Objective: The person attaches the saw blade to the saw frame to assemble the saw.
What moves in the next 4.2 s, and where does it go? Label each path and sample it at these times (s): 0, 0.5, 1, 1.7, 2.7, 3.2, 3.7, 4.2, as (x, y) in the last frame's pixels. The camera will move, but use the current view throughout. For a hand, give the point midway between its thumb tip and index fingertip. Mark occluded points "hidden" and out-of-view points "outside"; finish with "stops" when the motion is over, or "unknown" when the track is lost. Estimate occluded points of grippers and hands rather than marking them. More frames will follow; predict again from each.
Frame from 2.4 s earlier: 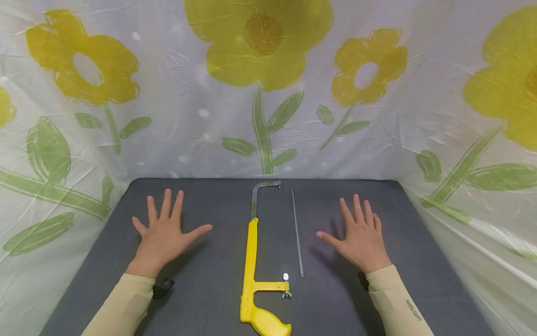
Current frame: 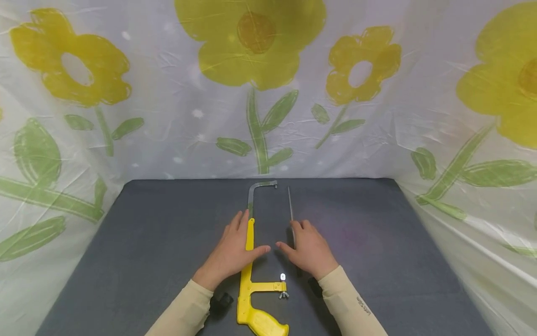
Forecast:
left hand: (253, 227) (254, 233) (254, 235) (254, 237) (254, 238) (253, 238) stops
right hand: (281, 234) (287, 242) (294, 245) (293, 248) (293, 248) (293, 247) (293, 247) (292, 241)

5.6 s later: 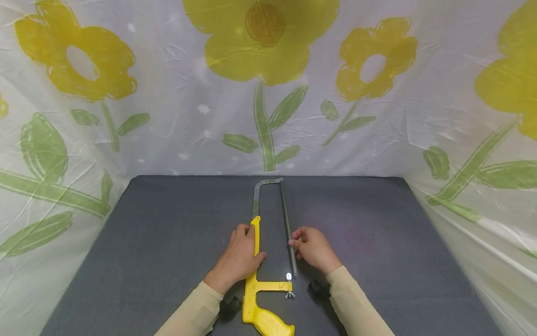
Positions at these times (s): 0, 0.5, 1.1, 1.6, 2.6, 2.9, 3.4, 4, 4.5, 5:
right hand: (286, 242) (286, 242) (283, 243) (282, 244) (282, 245) (282, 245) (283, 246) (283, 247) (283, 247) (285, 258)

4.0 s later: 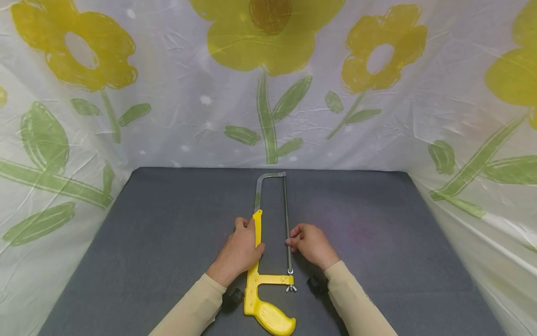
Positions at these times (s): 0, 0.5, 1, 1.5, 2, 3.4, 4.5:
right hand: (284, 240) (285, 241) (287, 251) (289, 290) (289, 289) (284, 288) (283, 287)

